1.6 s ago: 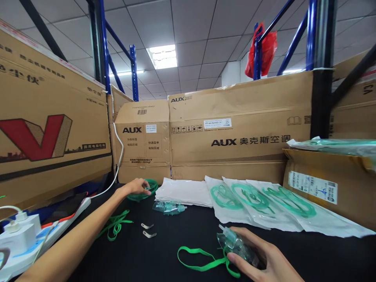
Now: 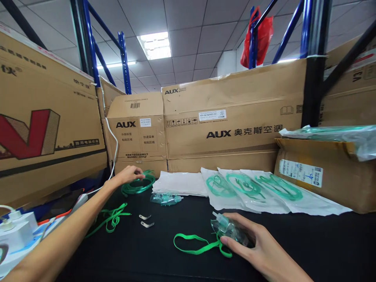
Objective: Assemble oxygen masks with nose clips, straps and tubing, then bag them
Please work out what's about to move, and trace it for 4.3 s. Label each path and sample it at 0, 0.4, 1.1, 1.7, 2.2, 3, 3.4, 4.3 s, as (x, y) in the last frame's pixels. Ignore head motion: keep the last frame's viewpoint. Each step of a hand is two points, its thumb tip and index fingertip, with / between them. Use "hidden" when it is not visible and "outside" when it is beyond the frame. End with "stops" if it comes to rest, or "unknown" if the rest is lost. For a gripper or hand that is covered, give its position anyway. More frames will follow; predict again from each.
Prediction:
clear oxygen mask with green strap: (229, 231) (230, 231) (245, 233) (259, 234) (259, 234) (259, 234) (259, 234) (297, 192)
coiled green oxygen tubing: (140, 180) (135, 152) (208, 241) (207, 244) (203, 244) (201, 232) (201, 240) (200, 239)
left hand: (144, 176)/(143, 173) (135, 137)/(131, 141) (191, 271)/(203, 260) (194, 214)/(192, 212) (192, 214)/(190, 211) (189, 239)/(188, 237) (188, 254)/(194, 254) (192, 253)/(196, 252)

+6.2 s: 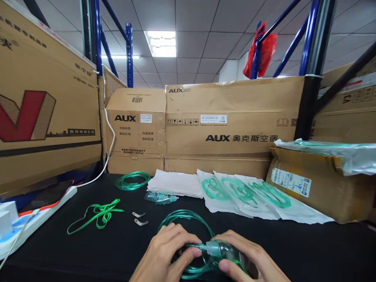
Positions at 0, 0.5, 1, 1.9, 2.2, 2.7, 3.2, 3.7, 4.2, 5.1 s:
left hand: (197, 247)/(201, 247) (197, 245)/(203, 249) (196, 244)/(202, 252) (200, 276)/(206, 230) (194, 243)/(202, 233) (190, 244)/(202, 251) (195, 246)/(201, 252) (196, 247)/(202, 251) (197, 249)/(201, 255) (196, 250)/(203, 239)

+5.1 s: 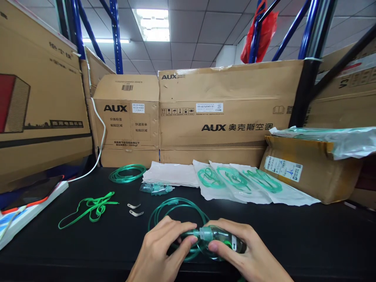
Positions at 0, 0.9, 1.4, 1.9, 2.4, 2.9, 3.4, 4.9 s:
left hand: (191, 237)/(198, 226) (185, 239)/(193, 242) (190, 240)/(194, 245) (192, 237)/(197, 239) (194, 237)/(191, 257) (196, 241)/(193, 250) (192, 237)/(197, 241) (188, 239)/(196, 243)
right hand: (204, 240)/(202, 236) (205, 254)/(200, 243) (204, 256)/(200, 240) (204, 248)/(201, 236) (207, 256)/(197, 230) (204, 255)/(198, 232) (204, 242)/(202, 243) (208, 245)/(204, 241)

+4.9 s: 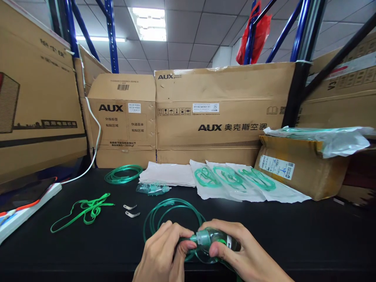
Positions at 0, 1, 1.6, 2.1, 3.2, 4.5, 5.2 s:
clear oxygen mask with green strap: (215, 240) (214, 236) (211, 243) (210, 246) (210, 239) (212, 250) (211, 241)
left hand: (184, 238)/(192, 242) (190, 234)/(192, 242) (193, 238)/(193, 262) (195, 252)/(192, 270) (191, 237)/(193, 261) (184, 240)/(192, 249) (182, 236)/(187, 240)
right hand: (203, 243)/(199, 240) (201, 245)/(196, 226) (203, 257)/(195, 226) (210, 249)/(195, 233) (200, 249)/(194, 230) (200, 265)/(196, 242) (216, 249)/(199, 226)

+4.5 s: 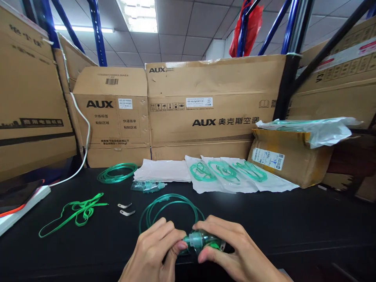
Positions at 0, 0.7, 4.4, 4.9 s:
clear oxygen mask with green strap: (207, 242) (204, 233) hidden (200, 224)
left hand: (178, 234)/(187, 242) (177, 230)/(183, 234) unknown
right hand: (195, 258)/(191, 236) (209, 241)/(192, 220) unknown

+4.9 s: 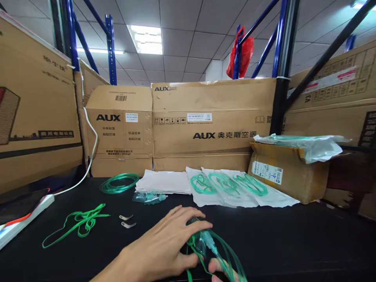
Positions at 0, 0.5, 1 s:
clear oxygen mask with green strap: (200, 237) (193, 220) (189, 216)
coiled green oxygen tubing: hidden (230, 247) (218, 230)
left hand: (193, 255)/(213, 227) (181, 212)/(183, 220) (198, 231)/(192, 203)

